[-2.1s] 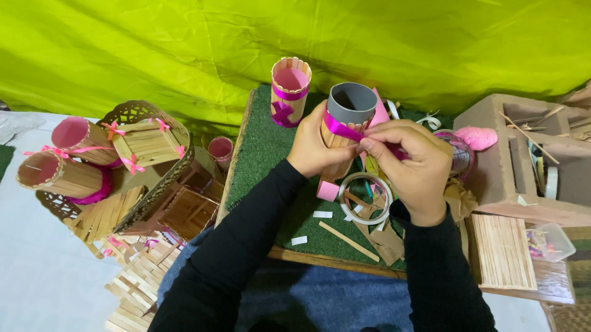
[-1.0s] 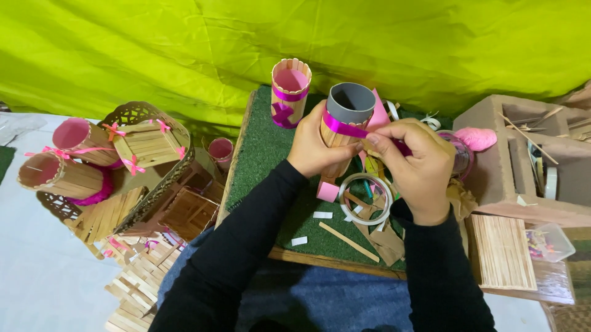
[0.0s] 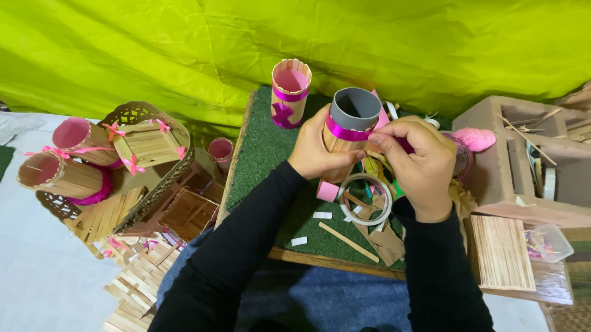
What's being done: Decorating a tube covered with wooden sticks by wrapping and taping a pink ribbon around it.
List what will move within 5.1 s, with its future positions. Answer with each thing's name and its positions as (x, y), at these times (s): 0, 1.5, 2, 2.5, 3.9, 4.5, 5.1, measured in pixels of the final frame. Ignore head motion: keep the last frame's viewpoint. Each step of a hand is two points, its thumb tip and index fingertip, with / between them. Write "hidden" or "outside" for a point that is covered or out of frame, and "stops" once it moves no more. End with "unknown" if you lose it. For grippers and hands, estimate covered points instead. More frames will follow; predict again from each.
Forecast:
magenta satin ribbon: (373, 136) (386, 136) (384, 137) (367, 132) (369, 129) (393, 147) (403, 183)
green-handled scissors: (397, 189) (397, 189) (397, 189) (397, 189) (412, 190) (427, 173) (415, 157)
left hand: (365, 155)/(350, 117) (367, 159)/(354, 114) (362, 142)/(348, 115) (357, 141)/(342, 118) (355, 137)/(345, 113) (364, 152)/(355, 110) (372, 161)/(359, 127)
right hand: (370, 129)/(377, 135) (369, 126)/(383, 119) (363, 131)/(372, 126) (361, 136)/(373, 127) (428, 207)/(425, 180) (460, 200)/(449, 145) (445, 177)/(459, 144)

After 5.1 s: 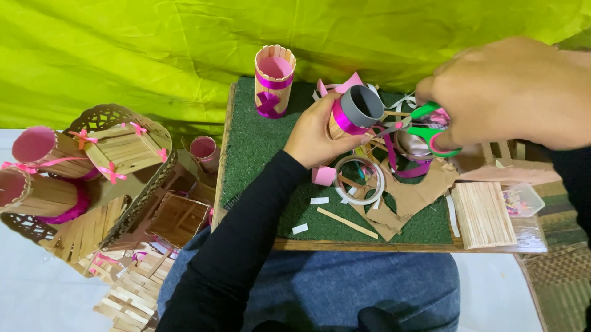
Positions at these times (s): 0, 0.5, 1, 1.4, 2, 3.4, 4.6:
gray tube covered with wooden sticks: (352, 113) (358, 115) (358, 118) (357, 118) (357, 118) (328, 123) (335, 119)
green-handled scissors: (416, 125) (406, 124) (397, 124) (399, 124) (400, 125) (379, 132) hidden
left hand: (367, 138)/(350, 106) (372, 145)/(354, 103) (370, 146)/(354, 106) (371, 146)/(355, 106) (371, 144)/(352, 105) (335, 107)/(338, 103) (328, 96)/(336, 97)
right hand: (439, 144)/(448, 111) (431, 139)/(442, 115) (419, 140)/(439, 113) (427, 129)/(439, 112) (432, 125)/(435, 113) (392, 144)/(396, 129) (343, 111)/(347, 97)

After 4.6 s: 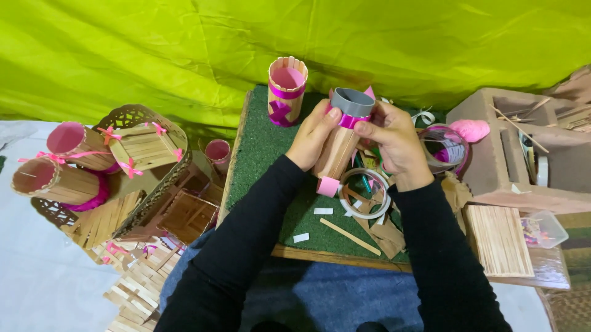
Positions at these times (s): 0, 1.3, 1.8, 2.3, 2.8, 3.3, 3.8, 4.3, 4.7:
gray tube covered with wooden sticks: (343, 132) (338, 129) (330, 115) (327, 112) (335, 117) (336, 121) (334, 117) (335, 116) (350, 127)
magenta satin ribbon: (401, 178) (401, 178) (401, 178) (399, 170) (420, 180) (379, 188) (373, 224) (381, 171) (374, 145)
left hand: (337, 109)/(345, 111) (348, 122)/(347, 98) (334, 112)/(336, 86) (335, 111)/(331, 86) (339, 113)/(339, 92) (343, 117)/(344, 96) (337, 112)/(337, 91) (336, 112)/(341, 93) (348, 127)/(352, 103)
right hand: (351, 125)/(356, 111) (392, 97)/(383, 93) (478, 87)/(481, 83) (403, 182)/(404, 167) (413, 194)/(408, 152) (395, 183)/(391, 181) (391, 227)/(378, 227) (397, 186)/(387, 181) (388, 146)/(384, 147)

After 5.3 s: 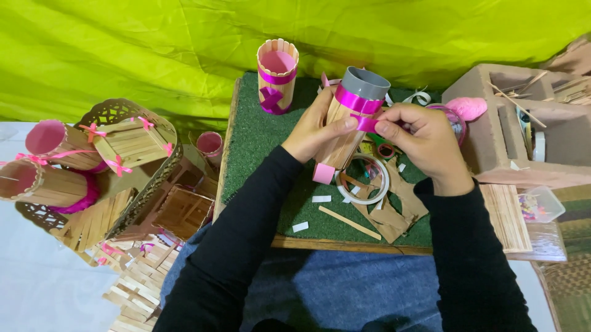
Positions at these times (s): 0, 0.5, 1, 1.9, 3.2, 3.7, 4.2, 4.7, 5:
magenta satin ribbon: (368, 124) (368, 124) (384, 119) (386, 114) (373, 115) (374, 116) (375, 119) (375, 121) (375, 124)
left hand: (354, 120)/(352, 88) (358, 122)/(354, 90) (348, 114)/(354, 84) (350, 108)/(349, 83) (365, 125)/(355, 95) (366, 124)/(355, 99) (371, 126)/(364, 105) (366, 121)/(367, 104) (366, 120)/(373, 104)
right hand: (376, 123)/(372, 127) (375, 123)/(373, 128) (390, 126)/(386, 123) (386, 119)/(386, 120) (370, 123)/(372, 127) (369, 124)/(375, 127) (368, 126)/(378, 127) (376, 123)/(383, 126) (375, 124)/(381, 129)

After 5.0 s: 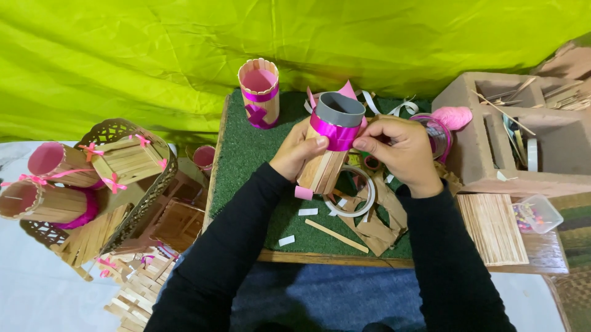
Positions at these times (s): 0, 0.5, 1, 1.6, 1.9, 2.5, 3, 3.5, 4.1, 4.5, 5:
gray tube covered with wooden sticks: (331, 139) (328, 136) (331, 135) (327, 132) (329, 129) (324, 119) (328, 125) (328, 126) (328, 129) (329, 128) (311, 117)
left hand: (335, 138)/(345, 121) (330, 135)/(339, 120) (324, 143)/(345, 113) (340, 138)/(339, 112) (345, 140)/(334, 109) (344, 146)/(320, 103) (347, 148)/(328, 106) (346, 143)/(328, 107) (344, 142)/(331, 111) (345, 141)/(331, 111) (325, 120)/(309, 98)
right hand: (350, 140)/(357, 145) (350, 141)/(356, 146) (346, 168)/(351, 165) (348, 140)/(354, 145) (345, 141)/(352, 140) (346, 152)/(352, 155) (347, 143)/(352, 147) (346, 142)/(353, 145) (344, 141)/(353, 145) (345, 139)/(351, 144) (356, 143)/(363, 152)

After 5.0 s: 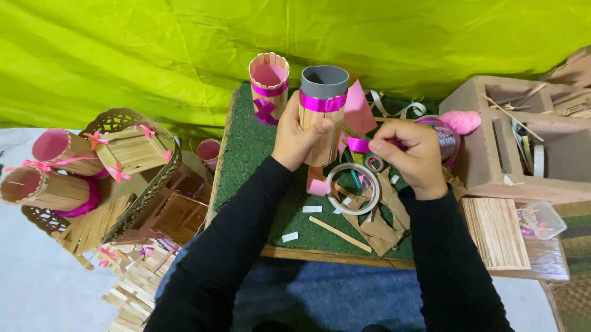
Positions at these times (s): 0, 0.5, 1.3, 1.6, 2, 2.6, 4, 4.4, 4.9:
gray tube covered with wooden sticks: (322, 113) (333, 108) (322, 100) (324, 93) (346, 107) (355, 108) (342, 94) (344, 99) (347, 100)
magenta satin ribbon: (361, 145) (363, 134) (352, 132) (357, 138) (343, 143) (340, 142) (350, 126) stops
left hand: (337, 116)/(321, 94) (332, 112)/(330, 91) (318, 110)/(316, 85) (320, 107)/(319, 82) (342, 125)/(339, 96) (355, 147)/(345, 97) (332, 121)/(332, 83) (330, 121)/(334, 90) (330, 117)/(337, 90)
right hand: (366, 140)/(373, 150) (368, 138)/(369, 135) (359, 134)/(358, 127) (362, 139)/(363, 134) (349, 147)/(354, 136) (351, 142)/(365, 134) (362, 120)/(364, 118) (365, 125)/(367, 130) (361, 127)/(369, 130)

